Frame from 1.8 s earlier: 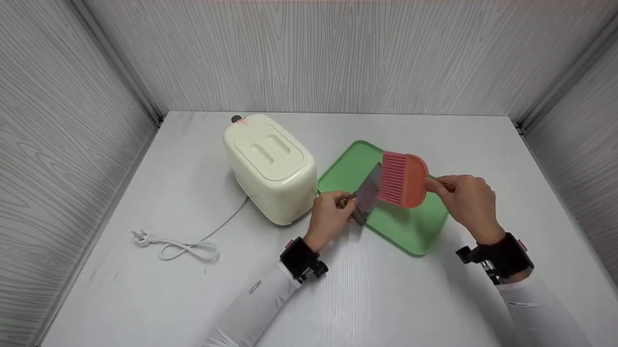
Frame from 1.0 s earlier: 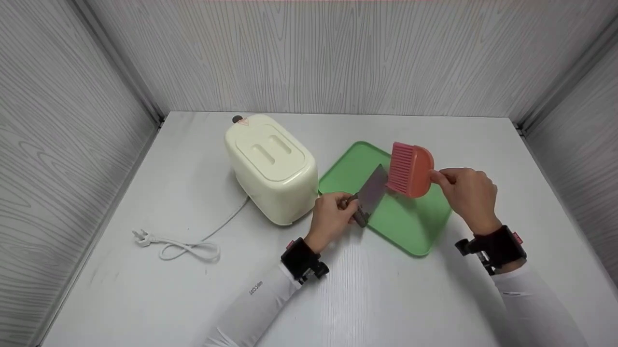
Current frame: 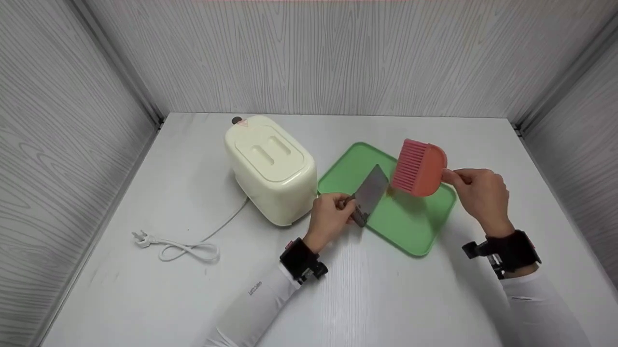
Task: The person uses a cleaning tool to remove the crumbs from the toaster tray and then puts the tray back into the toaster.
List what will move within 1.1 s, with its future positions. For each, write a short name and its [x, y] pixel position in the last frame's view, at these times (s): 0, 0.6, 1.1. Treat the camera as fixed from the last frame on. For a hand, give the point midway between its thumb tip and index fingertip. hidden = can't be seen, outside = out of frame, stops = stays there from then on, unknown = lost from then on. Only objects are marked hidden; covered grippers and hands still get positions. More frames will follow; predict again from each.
orange hand brush with pink bristles: [426, 170] [412, 182] [401, 192]
right hand: [437, 172] [427, 180] [417, 189]

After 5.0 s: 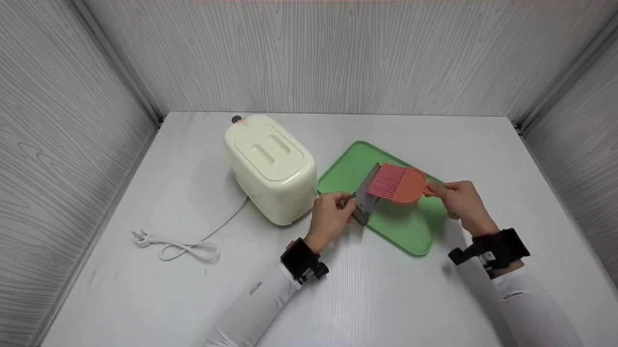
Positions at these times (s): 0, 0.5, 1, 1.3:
orange hand brush with pink bristles: [406, 185] [414, 188] [427, 182] [425, 180]
right hand: [422, 182] [430, 184] [446, 178] [444, 177]

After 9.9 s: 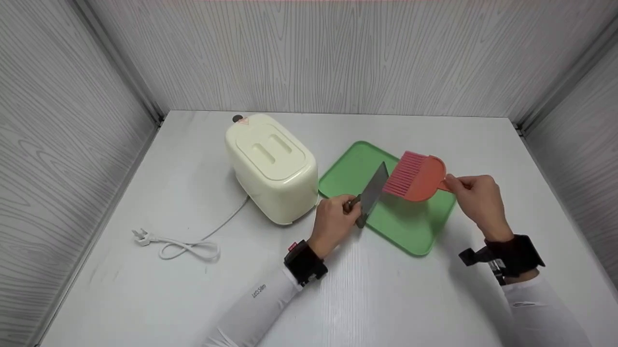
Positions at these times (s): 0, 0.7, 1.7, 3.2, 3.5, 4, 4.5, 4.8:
gray metal crumb tray: [373, 193] [373, 192] [371, 192] [355, 200] stops
orange hand brush with pink bristles: [424, 178] [423, 181] [443, 184] [484, 180] [481, 185] [481, 186] stops
left hand: [355, 199] [356, 199] [351, 199] [333, 208] stops
right hand: [441, 176] [440, 179] [464, 195] [497, 192] [496, 196] [493, 201] [489, 208] [489, 209]

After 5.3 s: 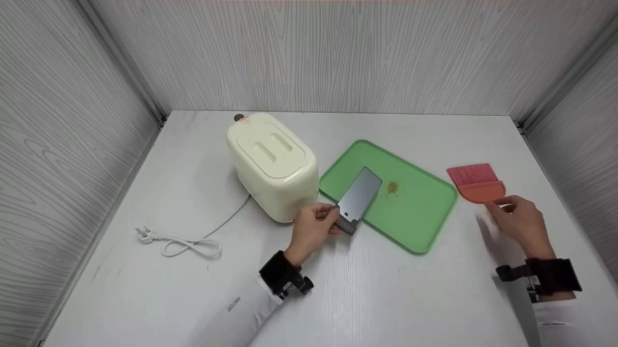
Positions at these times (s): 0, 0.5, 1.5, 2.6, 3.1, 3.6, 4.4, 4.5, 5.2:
gray metal crumb tray: [357, 199] [358, 198] [358, 197] [359, 197] [359, 201] [354, 211] [354, 211] [353, 213] [357, 221]
left hand: [336, 207] [336, 206] [337, 207] [342, 210] [341, 211] [345, 217] [347, 219] [347, 219] [333, 208]
right hand: [484, 198] [441, 194] [365, 215] [353, 221] [361, 224] [367, 230] [372, 231] [372, 230] [378, 238]

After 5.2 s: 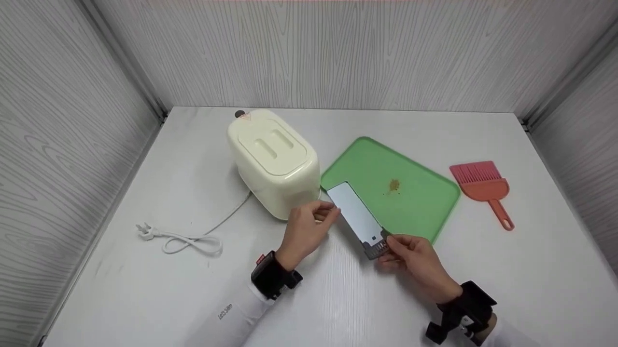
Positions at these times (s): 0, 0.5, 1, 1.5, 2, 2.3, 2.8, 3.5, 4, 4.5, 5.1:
gray metal crumb tray: [358, 219] [352, 232] [342, 237] [336, 236] [331, 234] [328, 233] [324, 230] [322, 228] [319, 225] [316, 221] [314, 218]
left hand: [334, 205] [317, 202] [305, 188] [303, 181] stops
right hand: [379, 236] [374, 249] [366, 252] [360, 250] [357, 248] [354, 246] [350, 244] [345, 239] [339, 235] [335, 231] [328, 224]

